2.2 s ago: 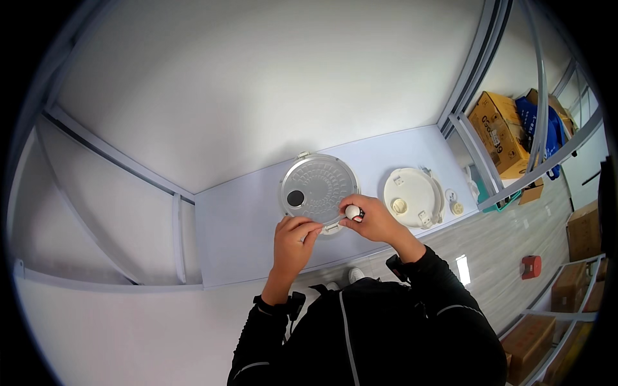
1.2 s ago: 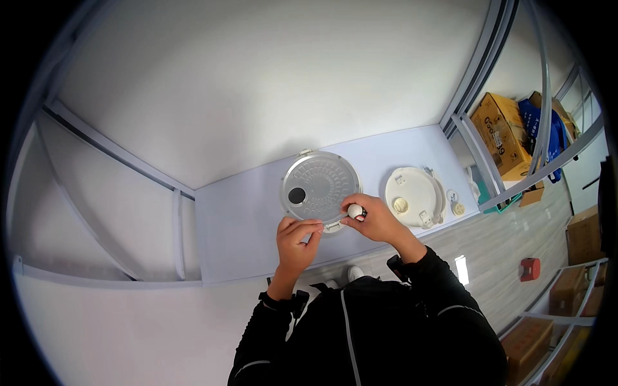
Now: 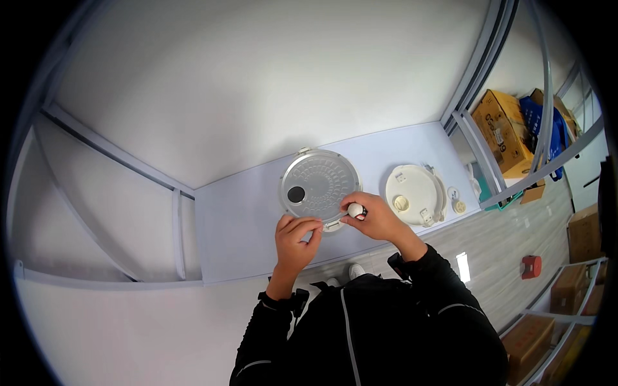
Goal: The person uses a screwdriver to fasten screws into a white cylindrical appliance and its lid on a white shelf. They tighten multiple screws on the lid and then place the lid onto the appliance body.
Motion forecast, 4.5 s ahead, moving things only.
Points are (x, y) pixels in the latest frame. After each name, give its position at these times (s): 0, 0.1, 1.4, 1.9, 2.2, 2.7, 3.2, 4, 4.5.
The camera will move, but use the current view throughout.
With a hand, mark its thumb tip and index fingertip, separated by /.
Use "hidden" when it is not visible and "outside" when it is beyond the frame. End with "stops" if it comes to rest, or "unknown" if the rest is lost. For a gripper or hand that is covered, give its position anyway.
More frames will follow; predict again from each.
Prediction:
red, black and white screwdriver: (356, 210) (357, 210) (359, 212) (353, 209) (340, 201) (327, 193) (331, 200) stops
left hand: (318, 227)/(319, 224) (319, 227)/(320, 223) (328, 223)/(326, 216) (329, 224)/(326, 217) (329, 223)/(327, 216) (329, 222)/(327, 216) (334, 221)/(329, 214) stops
right hand: (343, 221)/(342, 205) (343, 220)/(343, 205) (345, 215)/(357, 197) (340, 211)/(350, 190) (325, 209)/(331, 174) (325, 206)/(324, 168) (332, 205)/(325, 167) (328, 207)/(329, 176) (328, 210)/(332, 178)

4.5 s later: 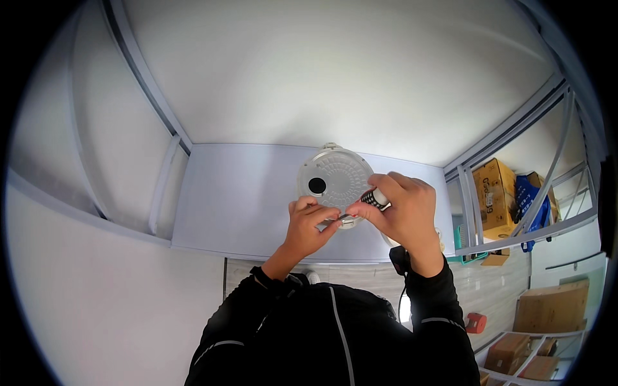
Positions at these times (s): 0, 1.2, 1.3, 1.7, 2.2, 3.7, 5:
red, black and white screwdriver: (368, 201) (367, 203) (365, 209) (368, 209) (368, 213) (381, 220) (372, 225)
white cylindrical appliance with round metal plate: (336, 184) (336, 184) (336, 184) (336, 184) (336, 184) (339, 184) (344, 194)
left hand: (338, 223)/(338, 215) (337, 223)/(338, 214) (337, 223)/(338, 214) (337, 223)/(338, 213) (336, 223)/(338, 213) (319, 218)/(319, 201) (344, 229)/(343, 226)
right hand: (358, 209)/(373, 182) (361, 209)/(376, 176) (356, 217)/(370, 181) (359, 215)/(376, 184) (353, 224)/(375, 184) (370, 221)/(369, 202) (361, 226)/(363, 216)

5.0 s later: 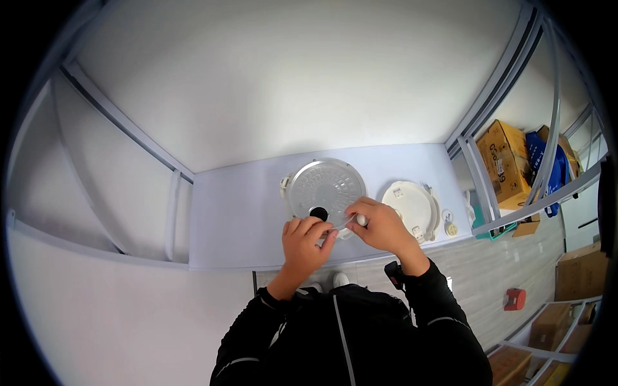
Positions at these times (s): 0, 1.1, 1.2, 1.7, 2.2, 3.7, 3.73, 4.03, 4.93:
red, black and white screwdriver: (361, 221) (366, 212) (366, 212) (366, 213) (366, 215) (372, 218) (370, 218) (364, 217) (345, 212)
right hand: (350, 224)/(350, 213) (353, 219)/(353, 207) (354, 219)/(353, 207) (353, 220)/(352, 208) (353, 220)/(352, 209) (363, 231)/(368, 199) (361, 231)/(367, 199) (355, 229)/(363, 199) (339, 233)/(341, 185)

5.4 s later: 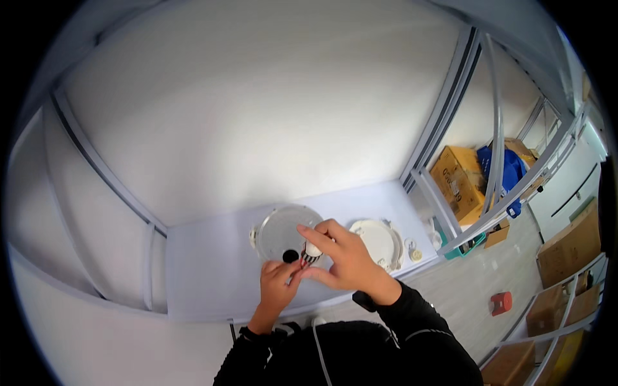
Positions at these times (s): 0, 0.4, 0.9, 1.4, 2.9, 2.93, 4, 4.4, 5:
red, black and white screwdriver: (309, 255) (311, 249) (310, 246) (306, 250) (307, 254) (309, 254) (313, 250) (321, 248) (341, 250)
left hand: (301, 270)/(302, 262) (302, 269)/(302, 262) (302, 270)/(301, 262) (303, 270)/(302, 263) (305, 270)/(303, 261) (305, 270)/(303, 260) (273, 264)/(270, 250) (277, 268)/(266, 246) (284, 275)/(274, 255)
right hand: (305, 270)/(301, 226) (308, 258)/(301, 222) (300, 255)/(302, 214) (298, 259)/(294, 227) (301, 266)/(302, 234) (304, 263)/(305, 233) (298, 264)/(304, 218) (300, 259)/(311, 225) (322, 253)/(327, 229)

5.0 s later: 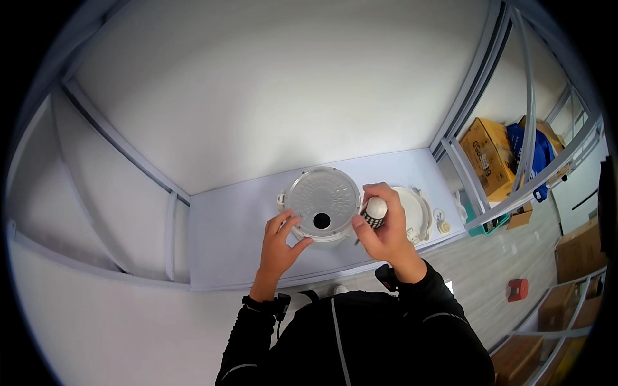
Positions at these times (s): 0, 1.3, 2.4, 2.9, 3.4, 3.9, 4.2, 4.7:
red, black and white screwdriver: (373, 215) (371, 207) (369, 210) (372, 212) (362, 218) (365, 219) (364, 219) (356, 217)
left hand: (309, 242)/(299, 221) (335, 244)/(317, 232) (318, 224)/(317, 223) (319, 230)/(319, 227) (321, 234)/(321, 231) stops
right hand: (352, 218)/(358, 192) (357, 209)/(363, 192) (357, 211)/(362, 194) (363, 221)/(361, 187) (355, 226)/(347, 200) (359, 227)/(349, 203) (357, 228)/(348, 202) (347, 225)/(340, 202)

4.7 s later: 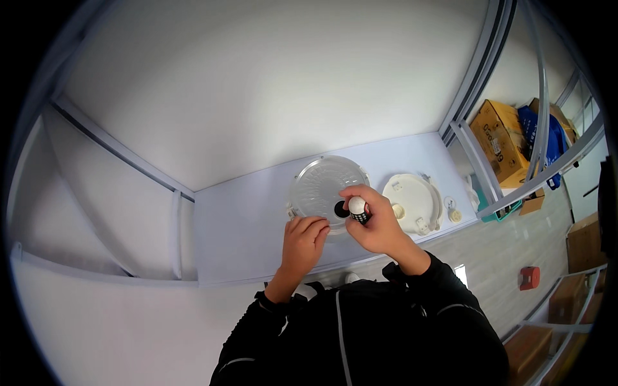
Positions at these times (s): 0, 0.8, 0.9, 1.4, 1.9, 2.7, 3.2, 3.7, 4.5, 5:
red, black and white screwdriver: (359, 210) (353, 206) (351, 207) (351, 209) (342, 212) (332, 208) (324, 213) (323, 212) (327, 209) (322, 208)
right hand: (350, 219)/(342, 194) (344, 212)/(354, 177) (342, 215)/(352, 179) (340, 219)/(352, 183) (330, 229)/(335, 180) (325, 216)/(321, 169) (314, 227)/(312, 181) (313, 229)/(310, 186) (324, 220)/(320, 184) (323, 213)/(318, 180)

